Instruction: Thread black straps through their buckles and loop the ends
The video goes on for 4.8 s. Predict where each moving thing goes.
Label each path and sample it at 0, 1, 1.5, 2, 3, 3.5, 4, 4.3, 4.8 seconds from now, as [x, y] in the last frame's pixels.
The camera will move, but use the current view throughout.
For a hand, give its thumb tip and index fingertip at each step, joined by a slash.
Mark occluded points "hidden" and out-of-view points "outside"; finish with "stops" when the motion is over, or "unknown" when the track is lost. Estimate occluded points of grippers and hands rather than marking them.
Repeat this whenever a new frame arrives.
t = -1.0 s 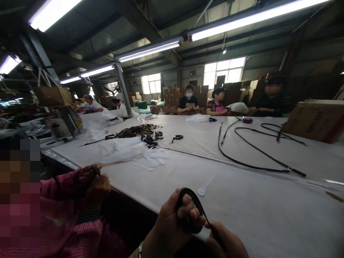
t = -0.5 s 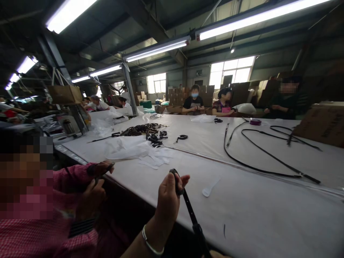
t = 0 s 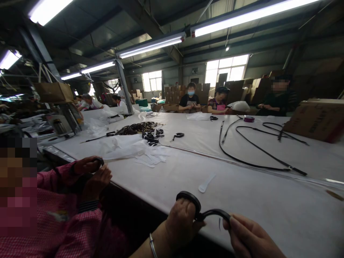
black strap with punched holes: [190, 200] [200, 213] [197, 209] [203, 216] [187, 192] [188, 192] [190, 195] [199, 203] [201, 211]
black strap with metal buckle: hidden [215, 217] hidden hidden [212, 215] [213, 218] [213, 223] [217, 229] [218, 230]
left hand: [206, 226]/[200, 211] [187, 196]/[207, 225] [185, 191]/[200, 220] [191, 201]/[200, 229] [191, 206]/[194, 208] [190, 208]/[193, 205] [192, 212]/[197, 210] [200, 225]/[203, 222] [204, 231]/[207, 218]

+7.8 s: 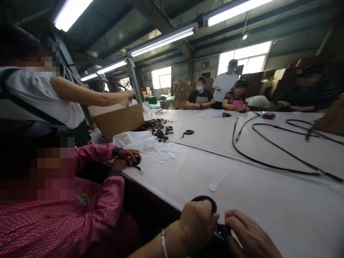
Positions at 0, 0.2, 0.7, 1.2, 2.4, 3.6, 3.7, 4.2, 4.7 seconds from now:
black strap with punched holes: [206, 202] [211, 203] [219, 205] [229, 202] [225, 183] [223, 186] [217, 182] [212, 181] [216, 182]
black strap with metal buckle: hidden [229, 233] [232, 233] [220, 213] [222, 197] [224, 203] [223, 200] [221, 205] [229, 215]
left hand: [217, 216]/[211, 217] [220, 216]/[214, 217] [226, 216]/[220, 217] [217, 189]/[213, 196] [218, 182]/[219, 195] [215, 180]/[221, 189] [216, 180]/[220, 189] [212, 177]/[213, 189] [215, 181]/[216, 192]

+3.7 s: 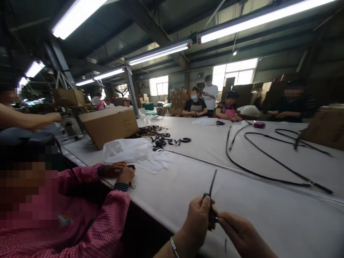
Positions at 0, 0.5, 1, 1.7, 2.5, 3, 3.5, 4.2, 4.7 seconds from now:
black strap with punched holes: [210, 196] [205, 196] [209, 197] [185, 197] [201, 192] [200, 196] [204, 210] [204, 232] [219, 222]
black strap with metal buckle: [216, 219] [215, 223] [223, 237] [310, 251] [264, 230] [276, 235] [218, 224] [228, 242] [227, 228]
left hand: [209, 195]/[213, 204] [204, 191]/[206, 204] [208, 196]/[209, 208] [180, 183]/[178, 192] [189, 184]/[191, 193] [187, 184]/[191, 193] [198, 192]/[203, 204] [200, 192]/[204, 205] [222, 216]/[227, 235]
right hand: [218, 221]/[217, 232] [222, 235]/[213, 222] [215, 227]/[220, 233] [278, 211]/[281, 204] [252, 194]/[247, 192] [249, 196]/[249, 190] [220, 217]/[206, 203] [237, 238]/[235, 249] [228, 230]/[230, 242]

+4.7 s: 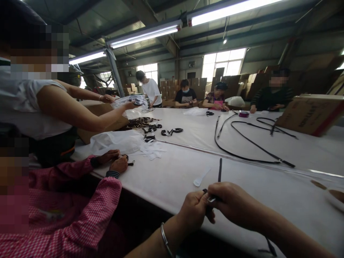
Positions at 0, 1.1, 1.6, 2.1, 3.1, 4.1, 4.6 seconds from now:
black strap with punched holes: [207, 197] [198, 191] [198, 192] [198, 193] [204, 201] [205, 196] [201, 203]
black strap with metal buckle: [214, 201] [247, 201] [229, 201] [222, 196] [223, 197] [210, 200] [207, 208]
left hand: [210, 191]/[214, 207] [190, 191]/[197, 210] unknown
right hand: [215, 202]/[216, 211] [233, 174]/[229, 170] [221, 179]/[220, 170] [226, 172]/[226, 166] [222, 171]/[227, 160] [215, 206]/[209, 195] [213, 214]/[203, 205]

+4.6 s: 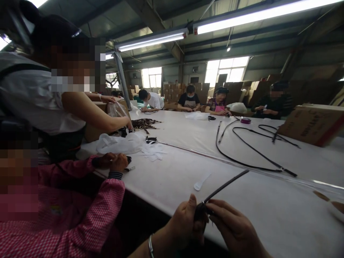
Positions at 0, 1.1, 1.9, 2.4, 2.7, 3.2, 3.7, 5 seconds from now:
black strap with punched holes: [202, 206] [188, 207] [180, 204] [180, 204] [181, 204] [181, 204] [182, 204] [194, 202]
left hand: [191, 192]/[206, 222] [187, 201]/[208, 232] [186, 199]/[203, 219] unknown
right hand: [214, 217]/[204, 208] [200, 234]/[191, 231] [198, 231]/[189, 222] [195, 231]/[188, 225] [196, 231]/[188, 226] [198, 233]/[187, 226] [195, 232]/[187, 227] [203, 228]/[192, 215]

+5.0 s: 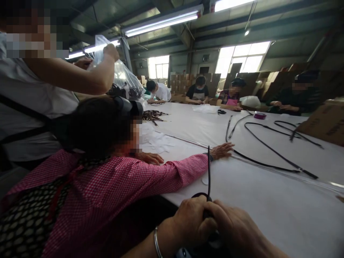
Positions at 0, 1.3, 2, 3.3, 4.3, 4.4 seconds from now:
black strap with punched holes: [205, 196] [221, 203] [211, 208] [197, 189] [198, 194] [197, 192]
black strap with metal buckle: hidden [227, 226] [234, 222] [284, 230] [261, 206] [270, 220]
left hand: [221, 222]/[214, 218] [214, 199]/[221, 217] [204, 186]/[205, 199] [188, 187]/[191, 203] [192, 203]/[188, 218] [191, 199]/[186, 214]
right hand: [213, 222]/[202, 209] [226, 214]/[219, 208] [230, 224]/[223, 218] [261, 198]/[251, 192] [265, 204]/[265, 204] [264, 208]/[259, 202]

